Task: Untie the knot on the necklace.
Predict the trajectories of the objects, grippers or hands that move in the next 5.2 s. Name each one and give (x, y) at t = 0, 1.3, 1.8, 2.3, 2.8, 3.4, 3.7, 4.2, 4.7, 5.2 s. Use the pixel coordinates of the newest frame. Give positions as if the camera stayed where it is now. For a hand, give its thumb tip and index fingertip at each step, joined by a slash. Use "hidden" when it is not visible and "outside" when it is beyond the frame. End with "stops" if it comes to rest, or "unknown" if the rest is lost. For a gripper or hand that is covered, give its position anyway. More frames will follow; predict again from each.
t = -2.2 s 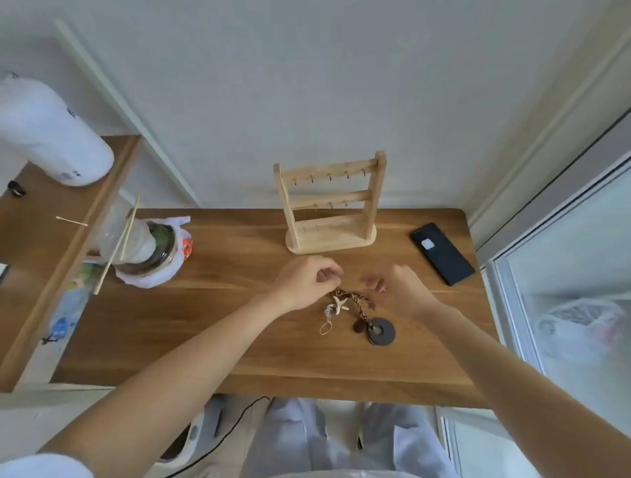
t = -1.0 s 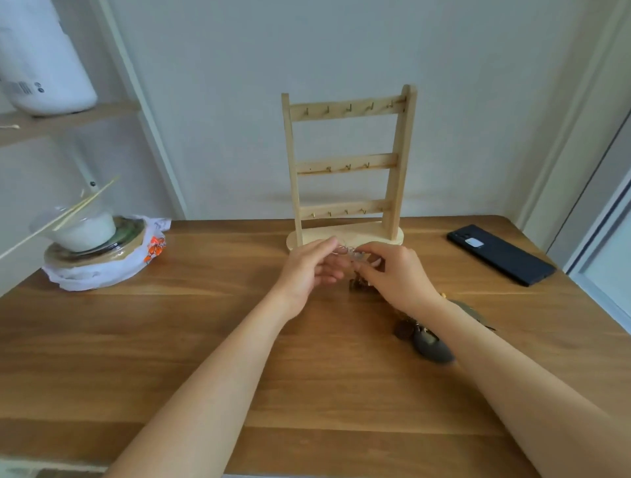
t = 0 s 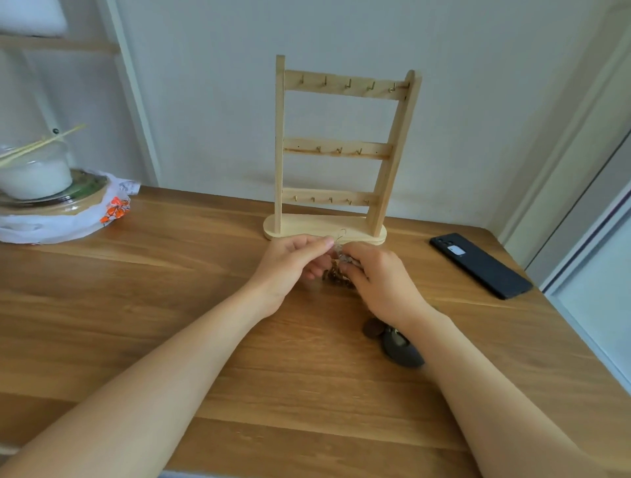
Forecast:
thin cord necklace with starfish pendant: (342, 256) (344, 255) (343, 251) (332, 256) (336, 253) (345, 255) (337, 252) (358, 246) (314, 269) (314, 269)
left hand: (330, 241)/(334, 252) (336, 260)/(338, 263) (318, 241)/(321, 243) (334, 253)/(329, 230) (331, 247)/(333, 248) (321, 230)/(321, 232) (327, 235)/(326, 238) (326, 231)/(326, 230) (322, 226)/(320, 225) (329, 257)/(332, 223)
right hand: (345, 263)/(340, 266) (339, 256)/(339, 249) (342, 252)/(339, 254) (336, 259)/(334, 257) (338, 256)/(339, 256) (347, 244)/(344, 240) (341, 242)/(342, 248) (369, 224)/(365, 235) (331, 253)/(331, 245) (360, 236)/(362, 234)

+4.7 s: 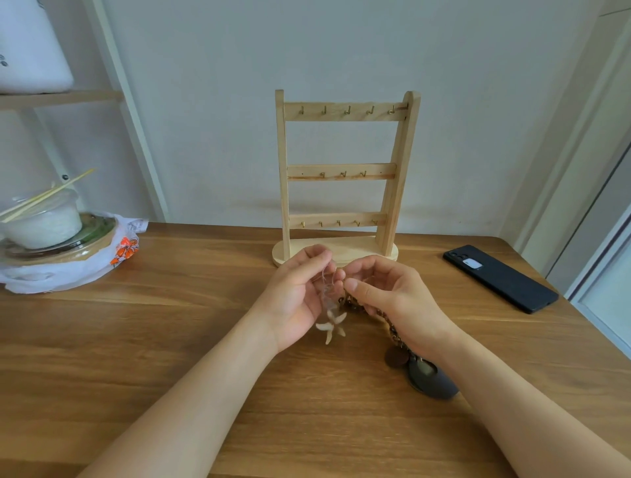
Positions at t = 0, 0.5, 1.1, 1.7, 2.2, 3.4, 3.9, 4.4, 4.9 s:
thin cord necklace with starfish pendant: (330, 304) (329, 302) (336, 302) (345, 287) (350, 277) (355, 274) (355, 278) (356, 295) (351, 302)
left hand: (333, 255)/(332, 254) (343, 286)/(343, 250) (346, 295)/(360, 255) (343, 285)/(347, 280) (348, 281)/(353, 275) (348, 275)/(349, 276) (350, 276)/(353, 274) (353, 286)/(359, 290) (352, 289)/(353, 289)
right hand: (347, 284)/(344, 275) (374, 262)/(376, 260) (353, 286)/(353, 286) (389, 250)/(380, 277) (402, 234)/(354, 249) (406, 253)/(405, 242) (363, 281)/(360, 277) (364, 284)/(369, 275) (357, 287)/(362, 267)

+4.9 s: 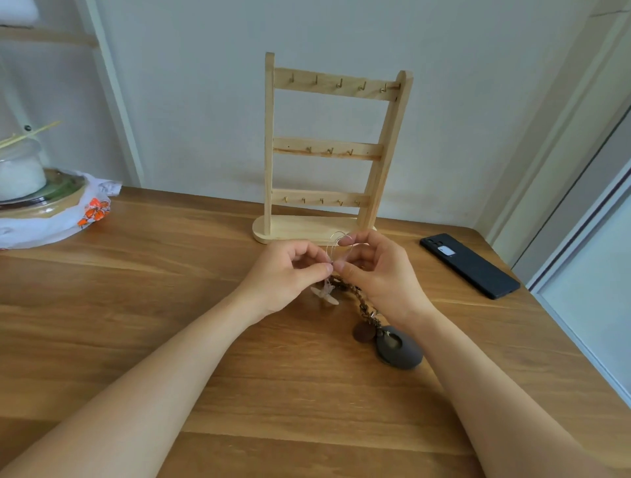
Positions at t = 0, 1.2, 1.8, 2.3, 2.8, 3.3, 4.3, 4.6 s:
thin cord necklace with starfish pendant: (328, 278) (335, 273) (331, 276) (337, 268) (328, 276) (326, 244) (338, 249) (345, 253)
left hand: (329, 265)/(331, 265) (326, 255)/(325, 248) (327, 259)/(330, 255) (329, 255)/(332, 260) (326, 255)/(339, 261) (285, 228)/(284, 232) (297, 236)/(290, 233) (324, 262)/(330, 255)
right hand: (335, 264)/(341, 245) (336, 259)/(339, 257) (337, 259)/(340, 262) (341, 251)/(347, 254) (337, 258)/(344, 259) (389, 237)/(388, 236) (340, 252)/(334, 254) (338, 259)/(333, 256)

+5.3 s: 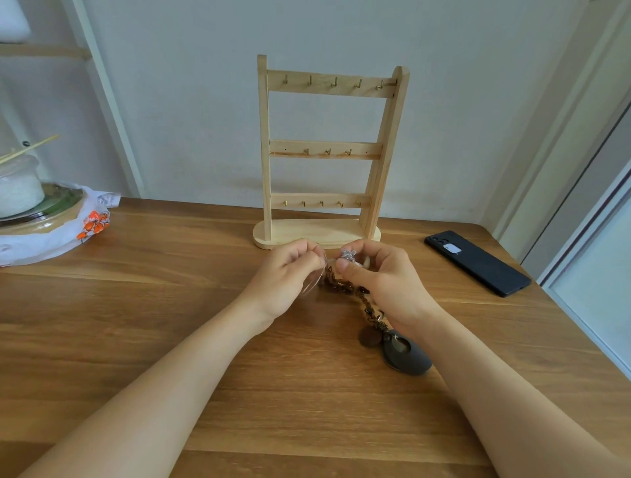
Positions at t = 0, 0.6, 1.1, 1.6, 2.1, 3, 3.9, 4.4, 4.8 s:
thin cord necklace with starfish pendant: (343, 258) (352, 275) (357, 263) (343, 270) (340, 276) (340, 282) (335, 302) (333, 301) (339, 290)
left hand: (318, 259)/(322, 272) (327, 267)/(321, 283) (299, 241)/(296, 244) (326, 258)/(333, 257) (333, 271)/(333, 271) (326, 278)/(327, 278) (335, 288)/(333, 289) (327, 284)/(327, 283) (331, 267)/(334, 274)
right hand: (337, 263)/(336, 262) (350, 259)/(344, 260) (361, 252)/(356, 253) (344, 263)/(340, 257) (339, 271)/(337, 266) (336, 275)/(336, 269) (339, 292)/(337, 286) (339, 287)/(339, 285) (341, 274)/(346, 272)

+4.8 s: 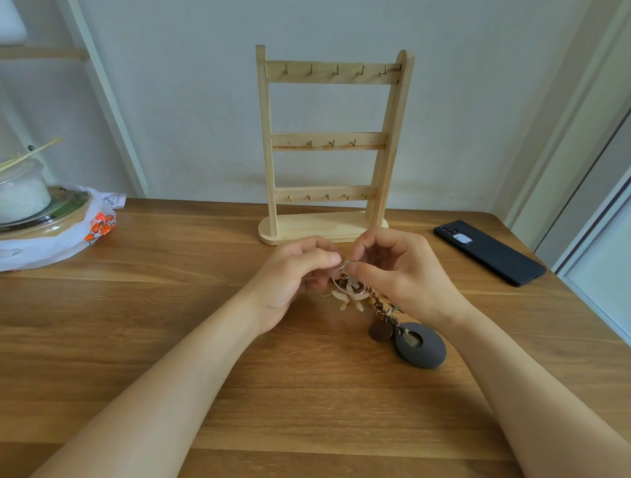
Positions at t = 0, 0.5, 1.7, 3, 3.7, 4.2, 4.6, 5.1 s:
thin cord necklace with starfish pendant: (347, 284) (344, 268) (340, 257) (345, 265) (350, 262) (361, 243) (363, 243) (354, 254)
left hand: (338, 261)/(341, 268) (320, 246)/(314, 253) (300, 219)/(302, 234) (325, 249)/(332, 257) (326, 252)/(334, 253) (315, 214)/(306, 246) (311, 222)/(309, 237) (341, 241)/(346, 238)
right hand: (349, 268)/(354, 266) (363, 256)/(365, 258) (343, 264)/(345, 262) (348, 263)/(345, 260) (350, 256)/(346, 253) (365, 237)/(363, 244) (367, 244)/(366, 247) (356, 254)/(355, 254)

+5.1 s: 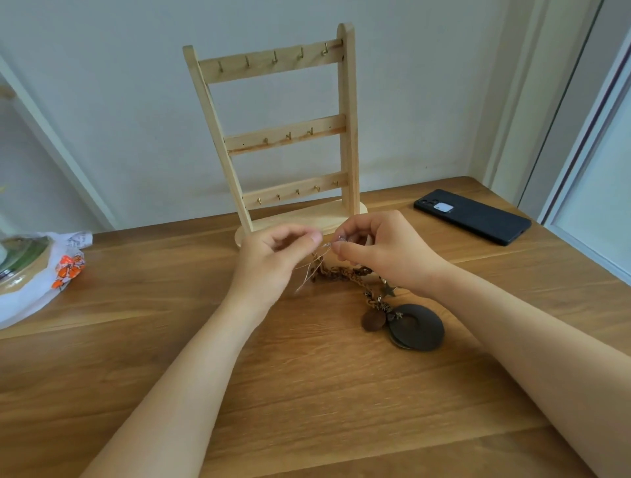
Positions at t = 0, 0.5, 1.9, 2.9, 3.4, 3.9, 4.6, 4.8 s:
left hand: (316, 236)/(320, 232) (322, 253)/(326, 252) (318, 254)/(326, 265) (257, 228)/(258, 239) (302, 232)/(309, 230) (319, 256)/(324, 257) (305, 249)/(304, 251) (306, 247)/(305, 248)

